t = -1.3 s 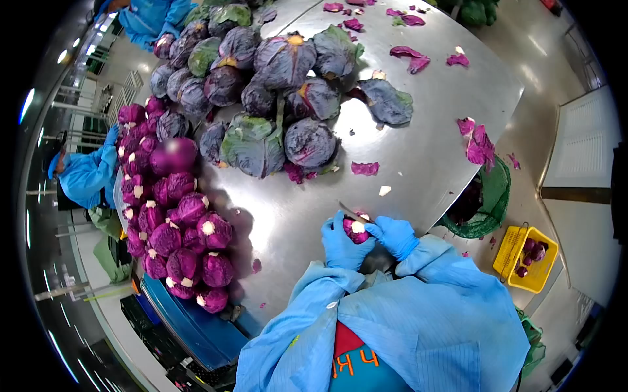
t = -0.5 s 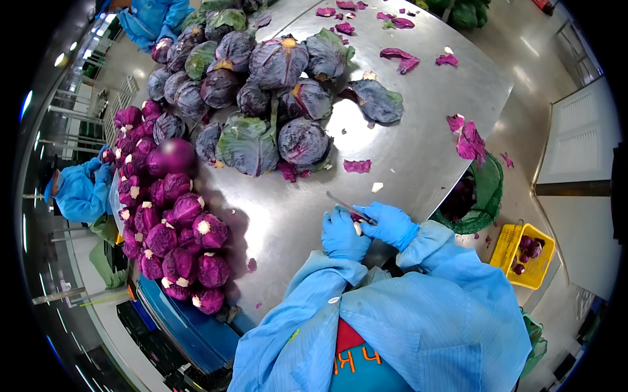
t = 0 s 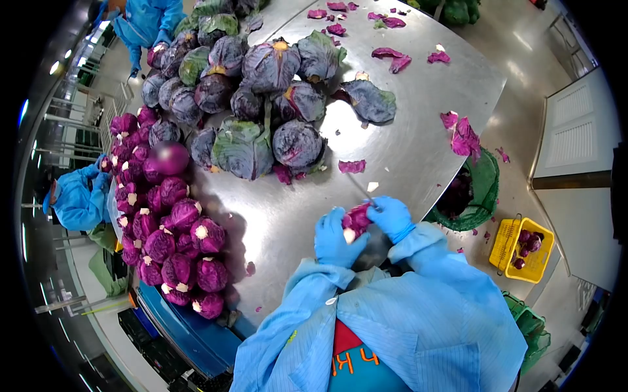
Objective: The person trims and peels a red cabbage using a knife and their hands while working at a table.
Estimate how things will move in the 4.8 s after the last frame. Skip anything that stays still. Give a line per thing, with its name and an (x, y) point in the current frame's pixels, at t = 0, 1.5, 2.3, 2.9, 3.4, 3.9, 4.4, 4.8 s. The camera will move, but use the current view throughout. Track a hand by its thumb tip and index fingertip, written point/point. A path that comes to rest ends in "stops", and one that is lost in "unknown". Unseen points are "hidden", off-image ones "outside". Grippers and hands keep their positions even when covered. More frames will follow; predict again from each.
red cabbage head: (353, 225) (332, 256) (330, 257) (330, 257) (318, 250) stops
curved knife with wooden handle: (368, 197) (350, 240) (345, 227) (342, 236) (332, 236) (323, 235) (322, 230) (321, 226)
purple leaf with white base: (361, 215) (436, 177) stops
left hand: (364, 235)/(343, 212) (345, 269)/(323, 236) (342, 272)/(323, 237) (343, 274)/(324, 237) (318, 258)/(313, 226) (321, 246)/(316, 225) (322, 249)/(324, 229) (324, 249)/(328, 230)
right hand: (366, 211)/(367, 205) (343, 248)/(333, 233) (341, 244)/(334, 236) (351, 242)/(349, 238) (337, 234)/(330, 213) (327, 233)/(322, 226) (330, 234)/(319, 214) (327, 237)/(320, 227)

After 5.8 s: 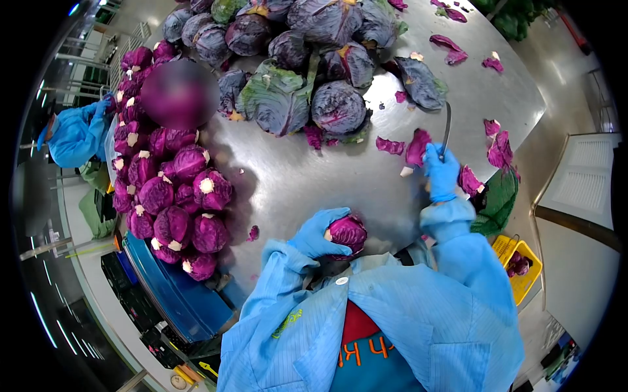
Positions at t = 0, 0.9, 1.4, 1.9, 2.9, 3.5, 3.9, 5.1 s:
red cabbage head: (345, 236) (341, 240) (360, 224) (365, 223) (357, 214) (352, 212) (356, 217) (351, 217)
curved knife with wooden handle: (444, 142) (407, 185) (379, 215) (395, 237) (393, 195) (436, 186) (391, 188) (393, 208)
curled purple cabbage leaf: (417, 147) (450, 102) stops
left hand: (348, 253)/(347, 213) (335, 251)/(341, 213) (358, 225)/(360, 205) (356, 216)/(367, 207) (334, 216)/(355, 194) (337, 216)/(351, 198) (348, 228)/(358, 195) (340, 234)/(352, 191)
right hand: (425, 147)/(425, 149) (410, 199)/(406, 200) (378, 236)/(370, 207) (394, 234)/(394, 227) (377, 220)/(372, 191) (417, 200)/(412, 192) (374, 216)/(379, 200) (380, 219)/(375, 201)

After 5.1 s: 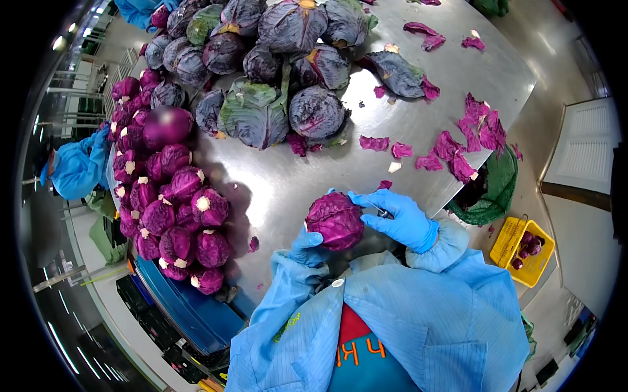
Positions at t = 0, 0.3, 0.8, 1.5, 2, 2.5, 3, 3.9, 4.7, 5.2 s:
red cabbage head: (335, 221) (341, 226) (343, 225) (345, 219) (331, 213) (317, 211) (350, 211) (351, 209) (350, 210) (349, 221)
curved knife with wooden handle: (377, 208) (377, 195) (374, 190) (377, 193) (380, 237) (366, 219) (373, 194) (355, 204) (367, 187) (414, 162)
left hand: (322, 239)/(336, 195) (317, 226)/(344, 203) (312, 210)/(355, 208) (339, 242)/(340, 191) (316, 230)/(329, 199) (308, 219)/(319, 183) (362, 236)/(334, 183) (367, 221)/(329, 189) (365, 225)/(328, 190) (361, 236)/(342, 197)
right hand: (364, 220)/(357, 203) (370, 214)/(367, 210) (363, 210)/(364, 215) (372, 213)/(373, 205) (382, 249)/(384, 244) (347, 239)/(341, 189) (374, 196)/(363, 213) (362, 211)/(375, 218) (357, 205)/(366, 195) (409, 177)/(411, 161)

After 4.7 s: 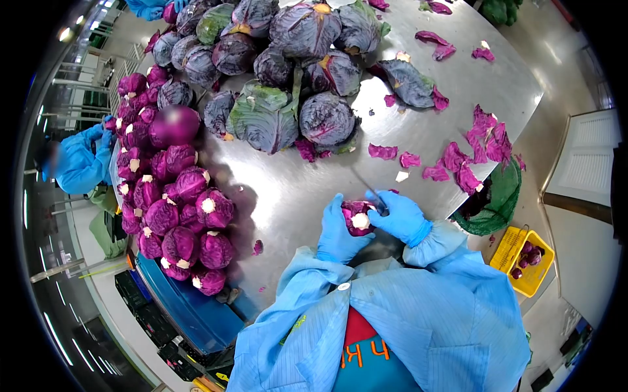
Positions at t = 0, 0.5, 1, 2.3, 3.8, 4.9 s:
red cabbage head: (357, 219) (356, 230) (355, 224) (337, 228) (328, 240) (328, 216)
curved knife with wooden handle: (375, 196) (421, 172) (368, 198) (337, 209) hidden (367, 218)
left hand: (371, 233)/(335, 198) (367, 244)/(350, 206) (370, 238)/(349, 198) (347, 232)/(328, 206) (310, 255)/(327, 207) (315, 217)/(320, 194)
right hand: (365, 213)/(374, 204) (416, 187)/(419, 171) (358, 218)/(352, 207) (342, 223)/(337, 213) (401, 190)/(399, 173) (346, 231)/(354, 212)

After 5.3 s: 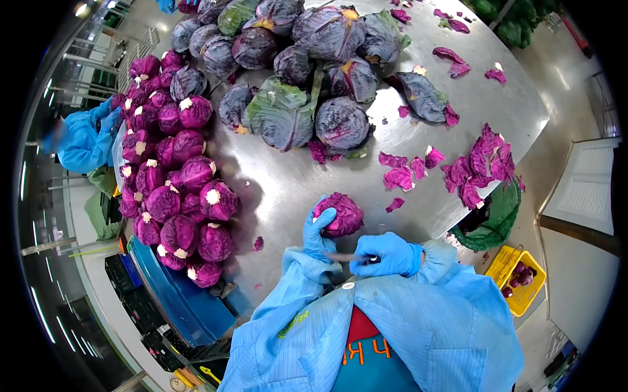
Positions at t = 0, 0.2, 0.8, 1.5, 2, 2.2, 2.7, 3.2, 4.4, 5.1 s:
red cabbage head: (339, 215) (339, 217) (345, 222) (340, 214) (351, 231) (323, 222) (293, 208) (346, 208) (366, 217) (366, 216)
curved knife with wooden handle: (355, 258) (362, 212) (388, 231) (394, 195) (376, 193) (358, 219) (415, 178) (439, 226) (372, 218) (379, 215)
rectangular purple leaf scrap: (392, 160) (392, 160) (392, 160) (392, 160) (392, 160) (392, 160) (416, 149) hidden hidden hidden
left hand: (331, 212)/(329, 197) (335, 213)/(329, 198) (328, 206)/(340, 202) (313, 200)/(340, 193) (351, 261)/(341, 194) (319, 243)/(319, 198) (266, 216)/(302, 196) (325, 203)/(347, 194) (379, 231)/(348, 196) (381, 230)/(349, 195)
right hand: (357, 267)/(362, 255) (357, 234)/(356, 202) (374, 241)/(371, 231) (367, 218)/(372, 185) (361, 197)/(355, 207) (351, 216)/(345, 218) (409, 169)/(416, 154) (455, 199)/(439, 192) (378, 227)/(386, 229) (379, 219)/(383, 226)

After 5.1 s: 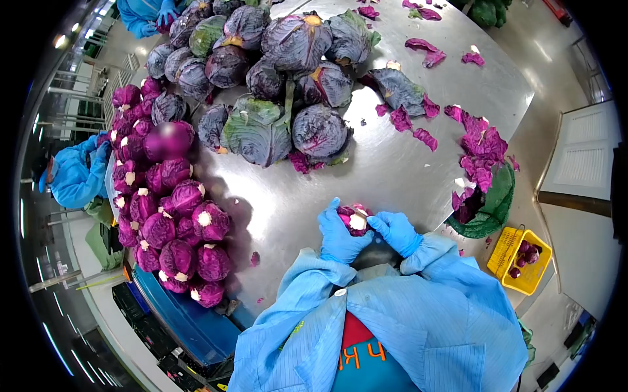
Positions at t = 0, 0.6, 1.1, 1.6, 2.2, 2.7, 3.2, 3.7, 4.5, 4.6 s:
red cabbage head: (354, 220) (356, 225) (356, 224) (343, 239) (342, 234) (327, 248) (328, 239) (313, 218) (315, 226) (313, 226)
curved knife with wooden handle: (367, 219) (357, 220) (359, 209) (417, 185) (346, 217) (406, 159) (360, 209) (412, 192) (360, 204) (357, 208)
left hand: (372, 232)/(335, 201) (374, 234)/(347, 208) (373, 230)/(355, 207) (359, 255)/(315, 216) (348, 242)/(325, 214) (320, 265)/(316, 210) (326, 261)/(318, 209) (293, 222)/(306, 205) (283, 226)/(322, 207) (285, 226)/(321, 206)
right hand: (367, 222)/(373, 228) (361, 235)/(359, 209) (366, 221)/(363, 201) (405, 190)/(403, 168) (350, 228)/(348, 219) (399, 169)/(403, 156) (351, 223)/(344, 222) (399, 193)/(399, 173) (341, 220)/(341, 209) (338, 226)/(342, 214)

